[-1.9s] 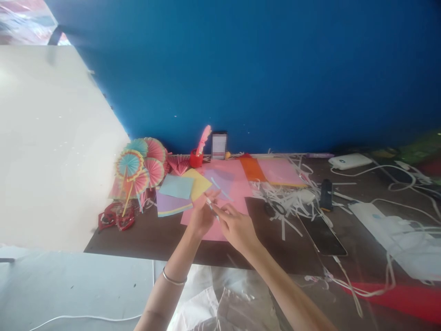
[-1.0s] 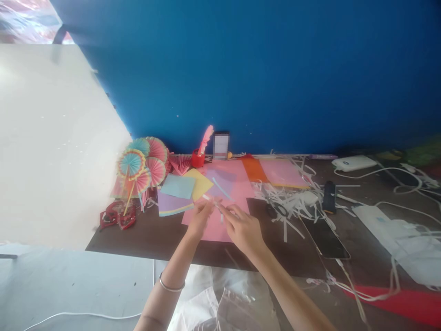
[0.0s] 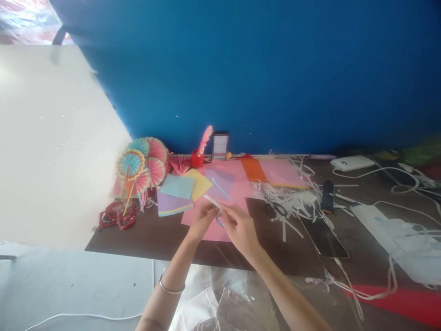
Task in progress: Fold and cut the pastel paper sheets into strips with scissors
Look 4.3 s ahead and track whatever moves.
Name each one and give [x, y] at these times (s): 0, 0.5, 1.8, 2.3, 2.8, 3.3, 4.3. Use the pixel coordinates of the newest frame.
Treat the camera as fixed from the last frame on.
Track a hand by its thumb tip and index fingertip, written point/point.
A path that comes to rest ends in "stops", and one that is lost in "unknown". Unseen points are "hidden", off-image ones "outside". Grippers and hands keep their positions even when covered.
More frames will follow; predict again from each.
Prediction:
thin roll of white tape: [225, 220] [230, 219] [244, 227] [240, 214] [222, 197] [220, 196] [229, 200]
narrow pink paper strip: [214, 202] [218, 208] [226, 209] [225, 201] [216, 190] [214, 192] [221, 200]
left hand: [220, 207]/[224, 205] [214, 211]/[215, 215] [218, 213]/[223, 210] [220, 206]/[222, 203] [214, 192]/[215, 185] [210, 189]/[212, 186] [218, 198]/[217, 200]
right hand: [224, 212]/[216, 204] [227, 208]/[223, 209] [232, 207]/[230, 212] [232, 200]/[230, 203] [226, 194]/[220, 191] [223, 199]/[218, 195] [227, 198]/[224, 198]

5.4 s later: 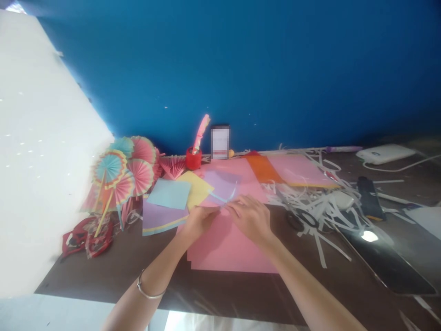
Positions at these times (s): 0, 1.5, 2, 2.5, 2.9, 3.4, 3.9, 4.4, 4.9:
thin roll of white tape: [240, 208] [238, 210] [237, 210] [238, 209] [239, 209] [243, 206] [236, 212] [232, 215] [231, 216]
narrow pink paper strip: [223, 209] [221, 214] [221, 215] [222, 209] [223, 209] [222, 212] [219, 216] stops
left hand: [219, 211]/[224, 216] [219, 219]/[225, 210] [222, 222]/[229, 214] [220, 217]/[223, 204] [218, 212]/[222, 206] [219, 205]/[224, 209] [216, 216]/[224, 214] [215, 217]/[216, 217] [211, 211]/[215, 211]
right hand: [231, 203]/[228, 208] [227, 210]/[227, 215] [227, 210]/[230, 217] [227, 210]/[227, 215] [228, 209]/[226, 212] [229, 215]/[222, 216] [227, 220]/[220, 223] stops

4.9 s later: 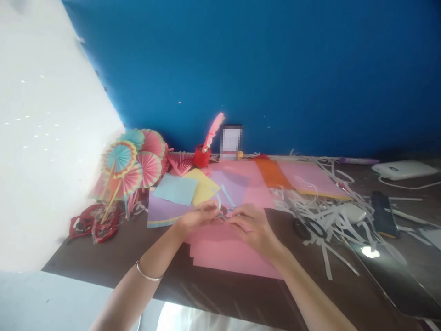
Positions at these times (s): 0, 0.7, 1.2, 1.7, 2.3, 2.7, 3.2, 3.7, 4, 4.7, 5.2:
thin roll of white tape: [239, 217] [247, 219] [247, 216] [246, 215] [246, 216] [247, 214] [246, 214] [245, 214] [244, 217] [245, 209] [243, 202]
left hand: [219, 210]/[223, 211] [224, 216]/[226, 206] [223, 213]/[228, 213] [222, 217]/[233, 213] [222, 215]/[232, 215] [220, 216]/[234, 213] [226, 214]/[232, 211] [228, 215]/[233, 214] [222, 210]/[230, 213] [227, 210]/[227, 212] [230, 213]/[225, 223]
right hand: [231, 221]/[228, 224] [234, 212]/[233, 216] [236, 211]/[234, 214] [235, 211]/[236, 214] [234, 213]/[234, 214] [238, 209]/[237, 214] [235, 211]/[233, 215] [239, 210]/[235, 209] [237, 211]/[232, 212] [238, 207]/[236, 204] [237, 213]/[233, 217]

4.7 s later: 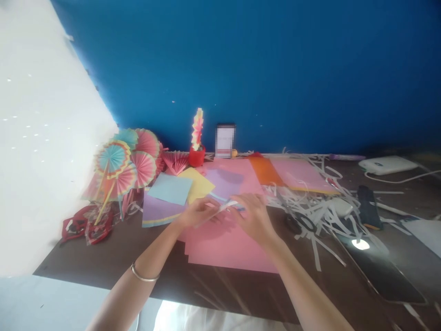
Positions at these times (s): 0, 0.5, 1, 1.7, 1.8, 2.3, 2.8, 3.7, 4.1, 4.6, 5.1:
thin roll of white tape: [238, 206] [236, 199] [233, 197] [231, 199] [231, 199] [236, 206] [237, 196] [239, 207] [249, 230] stops
narrow pink paper strip: [222, 209] [223, 210] [216, 206] [212, 204] [211, 203] [219, 204] [218, 200] [214, 214] [218, 220] [213, 226] [216, 224]
left hand: [220, 208]/[221, 209] [223, 210]/[219, 220] [213, 200]/[215, 208] [202, 191]/[203, 194] [200, 190]/[201, 194] [214, 214]/[210, 218] [214, 207]/[221, 200] [208, 214]/[212, 215] [208, 221]/[210, 225] [211, 225]/[206, 233] [215, 225]/[218, 231]
right hand: [231, 204]/[230, 202] [230, 210]/[226, 214] [230, 212]/[222, 215] [227, 218]/[220, 219] [228, 218]/[220, 220] [235, 209]/[223, 207] [238, 204]/[227, 201] [249, 200]/[243, 197] [271, 244]/[261, 243] [212, 228]/[212, 230] [222, 225]/[219, 226]

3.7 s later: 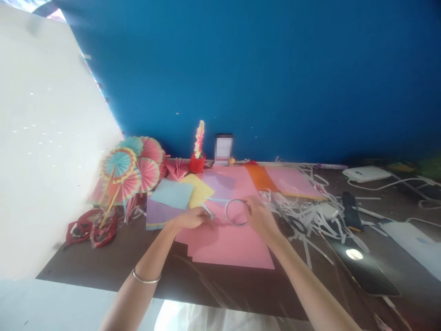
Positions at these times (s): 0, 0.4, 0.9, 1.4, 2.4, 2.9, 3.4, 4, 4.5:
thin roll of white tape: [237, 211] [246, 233] stops
narrow pink paper strip: [214, 218] [219, 223] [214, 228] [217, 227] [212, 226] stops
left hand: [210, 218]/[213, 219] [210, 225]/[211, 228] [212, 227]/[207, 236] [216, 228]/[219, 233] [205, 225]/[207, 231] [204, 224]/[211, 227] [203, 223]/[208, 226] [204, 223]/[209, 227] [207, 222]/[208, 226]
right hand: [247, 204]/[241, 202] [267, 244]/[258, 243] [214, 231]/[213, 232] [223, 228]/[220, 229] [219, 228]/[218, 232] [217, 228]/[219, 233] [218, 225]/[223, 234] stops

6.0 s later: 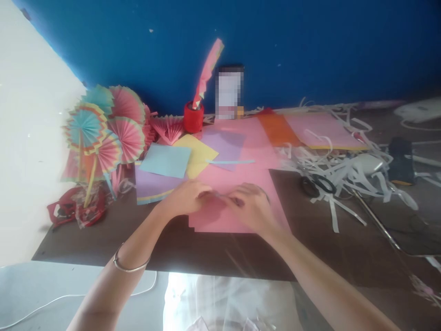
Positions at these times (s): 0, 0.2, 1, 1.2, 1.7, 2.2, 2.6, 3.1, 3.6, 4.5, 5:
narrow pink paper strip: [218, 195] [218, 195] [220, 193] [220, 194] [221, 193] [221, 194] [221, 193] [221, 193] [225, 191] [220, 206] [226, 202]
left hand: [207, 196]/[209, 203] [209, 198]/[214, 201] [211, 198]/[220, 198] [209, 195]/[214, 198] [209, 195]/[217, 197] [211, 194]/[212, 198] [211, 192]/[213, 196] [209, 193]/[219, 194] [216, 188]/[225, 188] [226, 206]/[220, 212] [223, 204]/[227, 208]
right hand: [221, 196]/[227, 204] [222, 196]/[227, 204] [227, 195]/[230, 206] [226, 196]/[230, 206] [226, 194]/[232, 206] [227, 196]/[229, 203] [228, 196]/[231, 205] [227, 195]/[232, 204] [235, 193]/[230, 200] [237, 203]/[231, 177] [244, 192]/[241, 189]

